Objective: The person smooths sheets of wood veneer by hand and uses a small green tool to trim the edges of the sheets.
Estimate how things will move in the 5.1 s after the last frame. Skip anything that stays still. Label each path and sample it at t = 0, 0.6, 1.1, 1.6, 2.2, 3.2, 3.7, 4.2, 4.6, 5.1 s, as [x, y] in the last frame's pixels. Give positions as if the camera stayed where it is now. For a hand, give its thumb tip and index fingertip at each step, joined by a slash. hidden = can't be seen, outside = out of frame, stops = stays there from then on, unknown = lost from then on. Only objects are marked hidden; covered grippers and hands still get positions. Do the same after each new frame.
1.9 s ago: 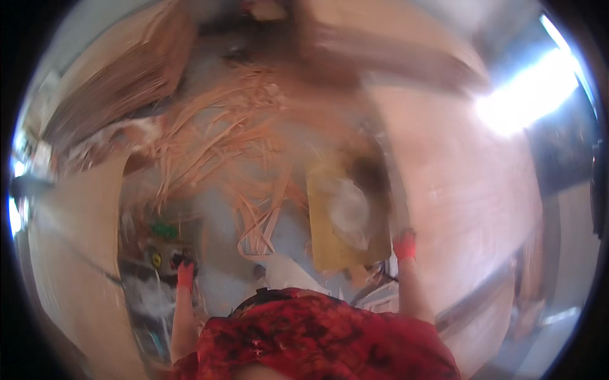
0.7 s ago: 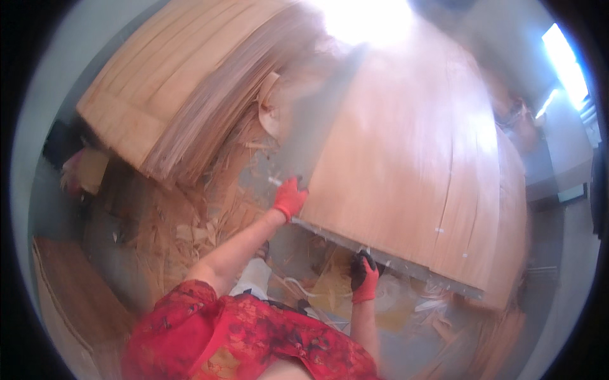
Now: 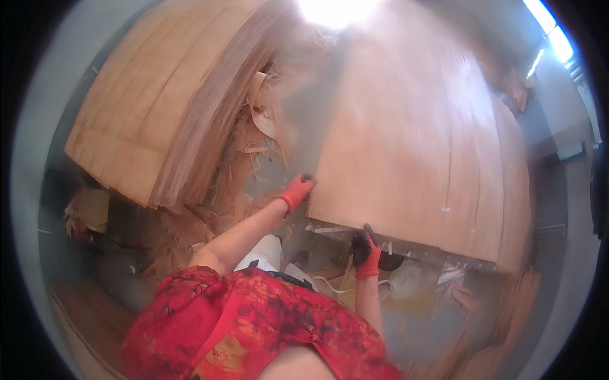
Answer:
wide wood veneer sheet: [390, 119] [455, 285] [454, 278] [464, 256] stops
narrow taped wood veneer sheet: [471, 138] [515, 336] [518, 335] [527, 330] [525, 317] [531, 312] [538, 297] [547, 294] [535, 293] [529, 289]
left hand: [315, 181]/[312, 180] [413, 373]/[406, 368] outside/[404, 377] [450, 372]/[457, 364] [455, 368]/[462, 360] [460, 368]/[468, 359] [458, 371]/[466, 362] [459, 370]/[467, 361] [461, 362]/[470, 353] [460, 366]/[469, 357]
right hand: [365, 236]/[365, 229] outside [453, 372]/[465, 363] [474, 364]/[483, 358] [495, 345]/[493, 347] [506, 342]/[503, 345] [507, 342]/[507, 339] [533, 339]/[532, 339] [510, 337]/[510, 335] [504, 327]/[503, 326]

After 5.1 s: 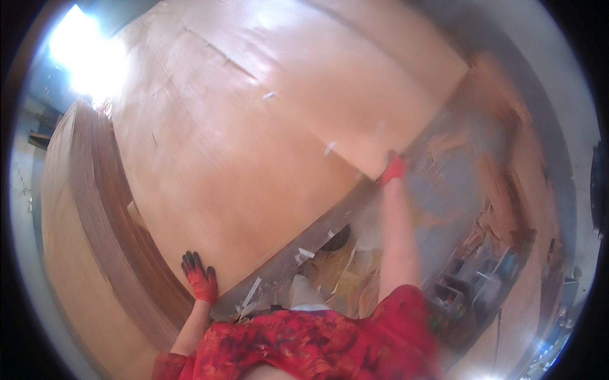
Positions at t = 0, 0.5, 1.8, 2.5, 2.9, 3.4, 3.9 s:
narrow taped wood veneer sheet: [328, 71] [324, 75] [298, 53] [323, 71] [327, 75] [340, 83] [362, 81]
left hand: [209, 270]/[194, 253] [211, 263]/[196, 247] [205, 278]/[188, 262] [210, 264]/[195, 248] [211, 265]/[197, 249] [247, 256]/[232, 240] [359, 196]/[352, 178]

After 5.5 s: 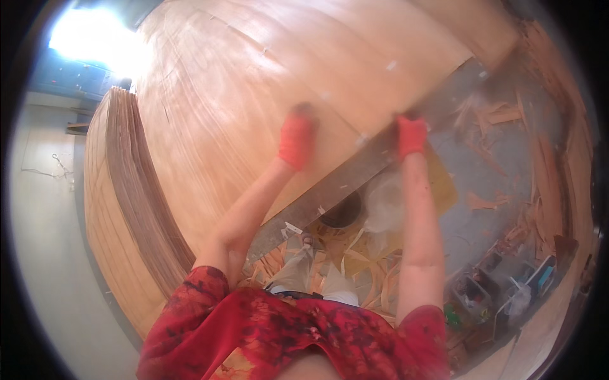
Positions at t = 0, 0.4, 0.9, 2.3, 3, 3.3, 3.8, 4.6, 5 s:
left hand: [316, 122]/[317, 113] [317, 99]/[320, 92] [315, 101]/[316, 97] [313, 114]/[317, 111] [361, 138]/[368, 130] [361, 134]/[365, 130] [365, 132]/[368, 126] stops
right hand: [396, 111]/[406, 110] [397, 111]/[406, 110] [395, 111]/[406, 109] [395, 118]/[407, 114] [396, 116]/[412, 111] [395, 114]/[414, 101] stops

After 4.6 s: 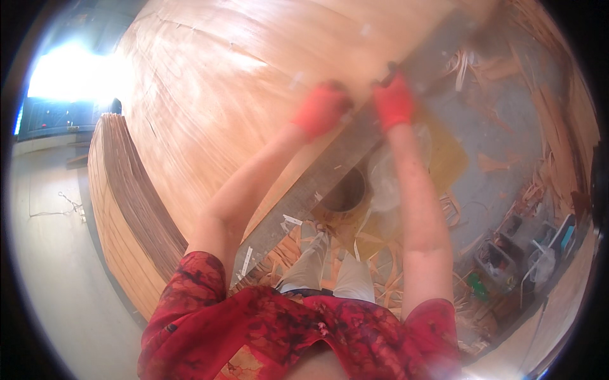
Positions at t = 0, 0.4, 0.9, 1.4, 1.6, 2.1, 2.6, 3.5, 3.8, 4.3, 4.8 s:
wide wood veneer sheet: [200, 100] [200, 100] [200, 100] [200, 100] [200, 100] [200, 100] [204, 149] [164, 180] [173, 175] [199, 90] [199, 90]
narrow taped wood veneer sheet: [304, 19] [306, 18] [308, 20] [299, 12] [299, 12] [299, 12] [252, 35] [141, 135] [141, 137] [191, 10] [191, 10]
left hand: [344, 112]/[351, 100] [343, 109]/[347, 98] [347, 106]/[351, 96] [346, 105]/[351, 91] [345, 102]/[348, 89] [292, 152]/[295, 140] [201, 291]/[198, 286] [207, 314]/[209, 311] [188, 298]/[189, 295] [146, 241]/[148, 238] [112, 148]/[111, 142]
right hand: [374, 81]/[393, 63] [375, 80]/[393, 63] [375, 80]/[392, 63] [391, 82]/[407, 64] [375, 110]/[379, 80] [347, 142]/[336, 122] [339, 165]/[331, 145] [203, 291]/[196, 281] [180, 269]/[174, 260] [161, 223]/[156, 213] [159, 205]/[156, 194]

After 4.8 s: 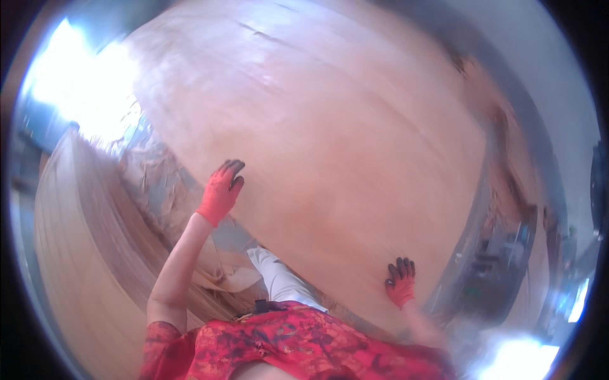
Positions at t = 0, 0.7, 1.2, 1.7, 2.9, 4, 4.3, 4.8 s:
narrow taped wood veneer sheet: [362, 57] [362, 57] [334, 49] [325, 44] [313, 35] [338, 47] stops
left hand: [243, 183]/[245, 169] [338, 66]/[340, 56] [345, 59]/[344, 55] [350, 59]/[350, 53] [348, 53]/[347, 47] [205, 93]/[211, 80] [148, 96]/[151, 86] [120, 77]/[123, 68]
right hand: [392, 287]/[393, 271] [359, 144]/[368, 131] [328, 127]/[340, 117] [329, 132]/[341, 120] unknown

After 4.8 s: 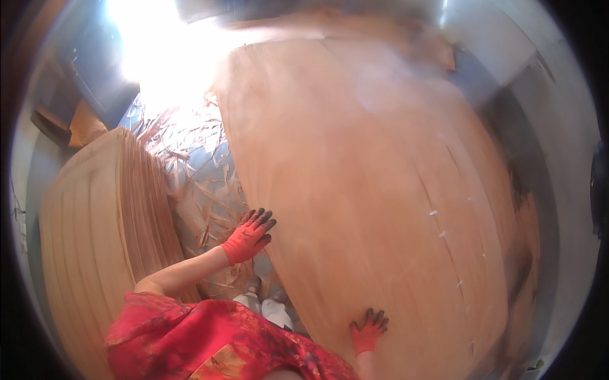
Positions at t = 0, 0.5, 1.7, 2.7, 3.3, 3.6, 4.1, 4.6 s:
narrow taped wood veneer sheet: [462, 204] [462, 204] [450, 158] hidden [443, 162] [443, 156] [444, 152] [447, 173]
left hand: [268, 240]/[274, 222] [337, 145]/[342, 129] [389, 132]/[392, 123] [388, 131]/[392, 121] [388, 134]/[391, 123] [387, 129]/[390, 119] [388, 129]/[391, 118] [393, 145]/[398, 136]
right hand: [351, 327]/[371, 313] [363, 307]/[378, 297] [436, 167]/[439, 165] unknown

